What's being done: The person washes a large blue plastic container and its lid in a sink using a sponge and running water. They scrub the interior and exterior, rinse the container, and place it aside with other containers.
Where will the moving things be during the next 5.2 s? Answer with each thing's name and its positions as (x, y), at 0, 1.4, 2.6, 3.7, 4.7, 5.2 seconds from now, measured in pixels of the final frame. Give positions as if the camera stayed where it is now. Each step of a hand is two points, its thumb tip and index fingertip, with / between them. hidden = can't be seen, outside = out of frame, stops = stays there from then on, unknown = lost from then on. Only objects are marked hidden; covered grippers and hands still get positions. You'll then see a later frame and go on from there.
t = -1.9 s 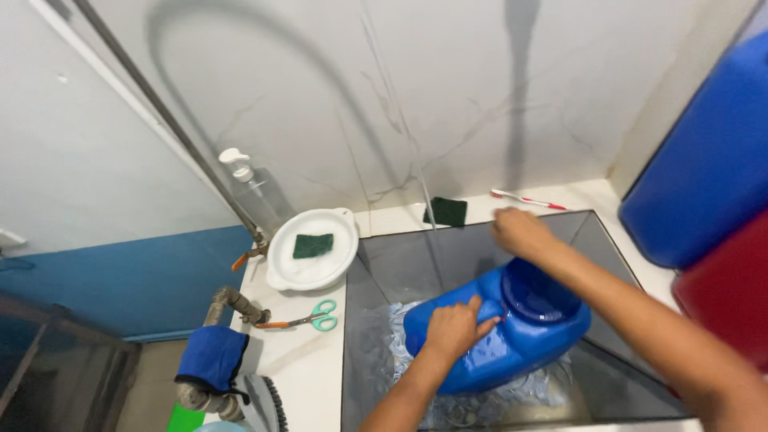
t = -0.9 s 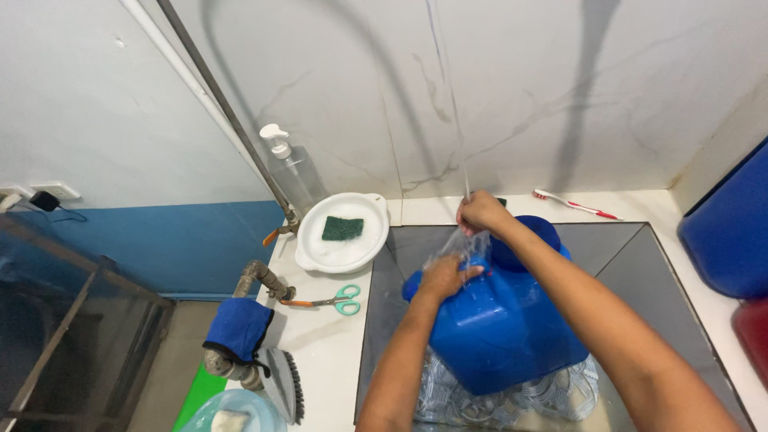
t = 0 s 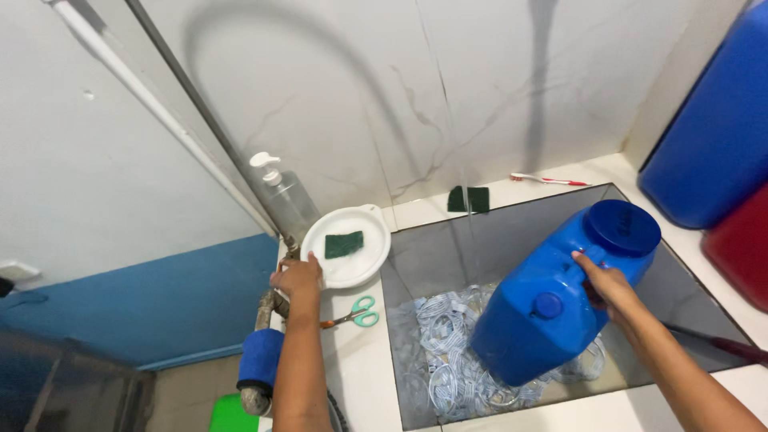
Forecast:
blue jug with dark blue lid: (558, 300) hidden hidden outside hidden hidden
left hand: (310, 253)/(280, 259) outside unknown

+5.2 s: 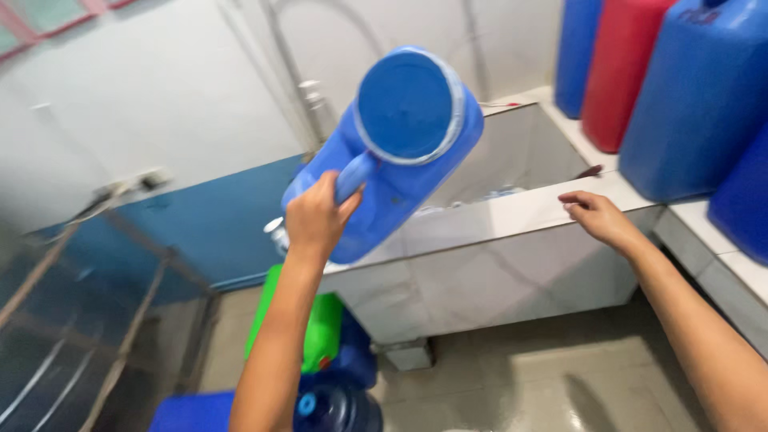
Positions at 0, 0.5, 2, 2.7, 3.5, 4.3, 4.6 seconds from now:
light blue wide-mouth jug: (382, 168) (504, 181) (509, 198) (517, 200) stops
mint-handled scissors: hidden (368, 159) (401, 126) (439, 156) (413, 153) (390, 147) (402, 127)
small blue cap: (348, 328) (435, 165) (439, 164) (423, 162) (397, 164) (388, 159) (394, 164)
large round blue lid: (408, 106) (546, 147) (560, 172) stops
small white-blue plastic seal: hidden (435, 171) (448, 176) (422, 167) (397, 167) (389, 161) (396, 166)
large white-blue plastic seal: (414, 158) (534, 168) (539, 180) stops
left hand: (363, 186)/(339, 179) (493, 163)/(480, 154) (448, 181)/(446, 173) (429, 171)/(428, 168) (406, 169)/(405, 165) (392, 163)/(393, 160) (393, 167)/(393, 164)
right hand: (569, 206)/(563, 200) (613, 145)/(607, 143) (415, 146)/(416, 144) (446, 167)/(446, 187) (428, 165)/(426, 183) (405, 163)/(404, 181) (411, 149)/(410, 159)

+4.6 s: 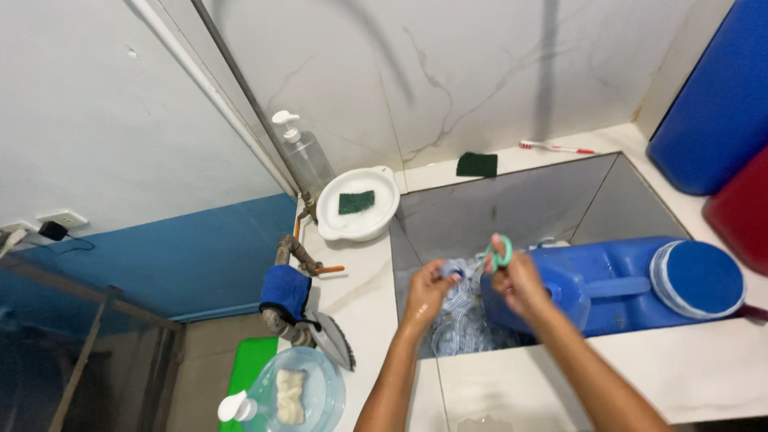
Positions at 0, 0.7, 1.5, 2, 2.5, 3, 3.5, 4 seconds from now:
light blue wide-mouth jug: (602, 288) (602, 288) (602, 288) (602, 288) (591, 289) (503, 298) (495, 305) (496, 304)
mint-handled scissors: (499, 252) (441, 266) (482, 230) (518, 196) (733, 249) (578, 278) (507, 211) (627, 263)
small blue cap: (452, 271) (437, 263) (443, 266) (394, 279) (367, 300) stops
large round blue lid: (701, 278) (701, 278) (701, 278) (701, 278) (686, 278) (550, 286) (550, 294) (528, 302)
small white-blue plastic seal: (451, 268) (437, 259) (461, 245) (498, 230) hidden hidden hidden hidden
large white-blue plastic seal: (660, 280) (660, 280) (660, 280) (660, 280) (645, 275) (544, 324) (576, 291) (578, 304)
left hand: (448, 271)/(445, 261) (441, 271)/(437, 258) (453, 274)/(443, 266) (403, 276)/(390, 274) (437, 265)/(419, 259) (524, 267)/(524, 258) (586, 310)/(547, 269) (499, 280)/(486, 283)
right hand: (487, 253)/(483, 269) (452, 273)/(455, 262) (470, 235)/(476, 229) (515, 207)/(523, 204) (721, 241)/(728, 249) (567, 278)/(575, 260) (509, 205)/(494, 209) (619, 270)/(594, 264)

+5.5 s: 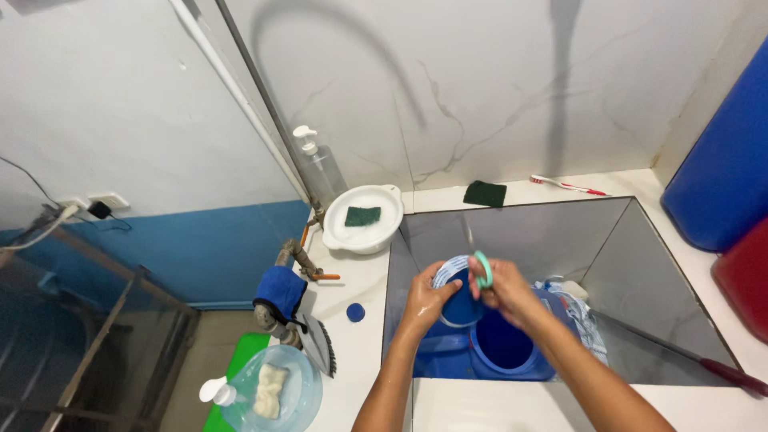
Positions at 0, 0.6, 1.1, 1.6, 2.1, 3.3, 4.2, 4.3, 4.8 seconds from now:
mint-handled scissors: (479, 260) (458, 220) (573, 211) (358, 286) (358, 285) (358, 285) (358, 285) (356, 281) (392, 243)
large round blue lid: (458, 292) (440, 269) (394, 246) (432, 279) (417, 268) (447, 250) (401, 285) (406, 303) (436, 282)
yellow and green sponge: (362, 216) (362, 216) (362, 216) (362, 216) (357, 209) (430, 211) (352, 211) stops
large white-blue plastic seal: (450, 269) (435, 268) (553, 251) (578, 278) stops
left hand: (455, 277)/(451, 263) (430, 272)/(427, 264) (389, 264)/(379, 245) (414, 270)/(422, 269) (405, 258)/(411, 255) (414, 231)/(440, 230) (372, 266)/(394, 260) (383, 275)/(402, 272) (408, 267)/(421, 266)
right hand: (468, 271)/(469, 283) (464, 229)/(467, 219) (566, 224)/(581, 221) (363, 282)/(363, 279) (367, 214)/(369, 202) (434, 224)/(439, 222) (354, 251)/(360, 243) (365, 282)/(370, 267) (398, 256)/(397, 248)

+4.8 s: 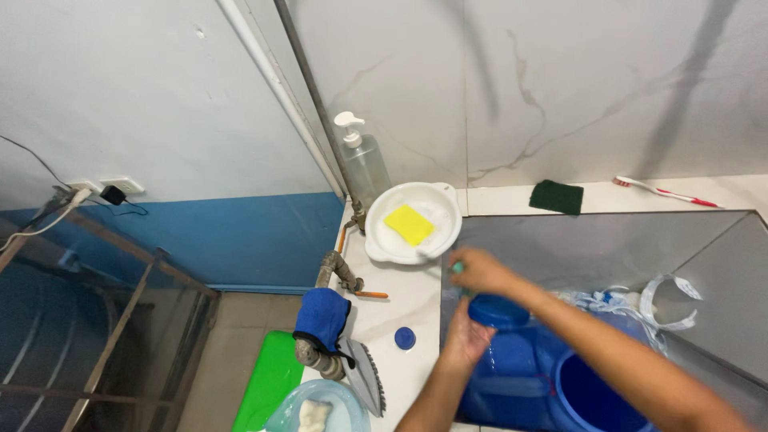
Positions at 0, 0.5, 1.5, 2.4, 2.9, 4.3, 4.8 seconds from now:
mint-handled scissors: (451, 264) (504, 291) hidden (476, 288) (417, 293) stops
large round blue lid: (498, 310) (463, 250) (458, 240) (446, 240) (344, 260) (464, 291) (386, 316)
yellow and green sponge: (409, 224) (409, 224) (409, 224) (409, 224) (409, 224) (434, 225) (414, 220)
left hand: (468, 294)/(481, 289) (458, 261)/(461, 246) (463, 264)/(458, 242) (445, 259)/(437, 238) (320, 272)/(332, 253) (457, 287)/(467, 283) (500, 388)/(487, 349)
right hand: (457, 281)/(455, 268) (517, 300)/(514, 290) (514, 297)/(512, 284) (500, 293)/(495, 280) (401, 249)/(404, 244) (444, 234)/(437, 221) (428, 238)/(420, 220)

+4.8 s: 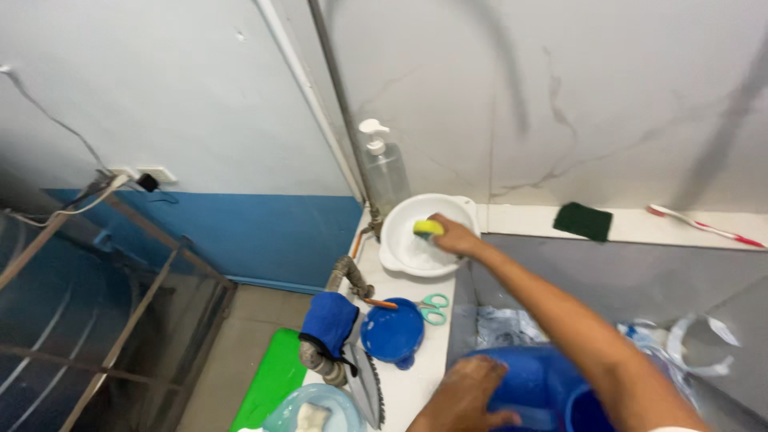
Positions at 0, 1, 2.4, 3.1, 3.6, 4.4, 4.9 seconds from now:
light blue wide-mouth jug: (552, 391) (614, 349) (605, 331) (571, 324) (548, 327) (548, 338) (598, 347)
yellow and green sponge: (427, 228) (649, 243) hidden (564, 375) (538, 376) (616, 306) (616, 260)
left hand: (500, 408)/(490, 366) (595, 328)/(561, 321) (568, 313)/(543, 303) (509, 295)/(492, 299) (477, 301)/(463, 311) (474, 305)/(462, 319) (558, 324)/(543, 325)
right hand: (440, 247)/(433, 229) (644, 252)/(632, 245) (575, 352)/(567, 336) (561, 391)/(550, 368) (546, 373)/(537, 354) (587, 304)/(592, 307) (616, 260)/(601, 270)

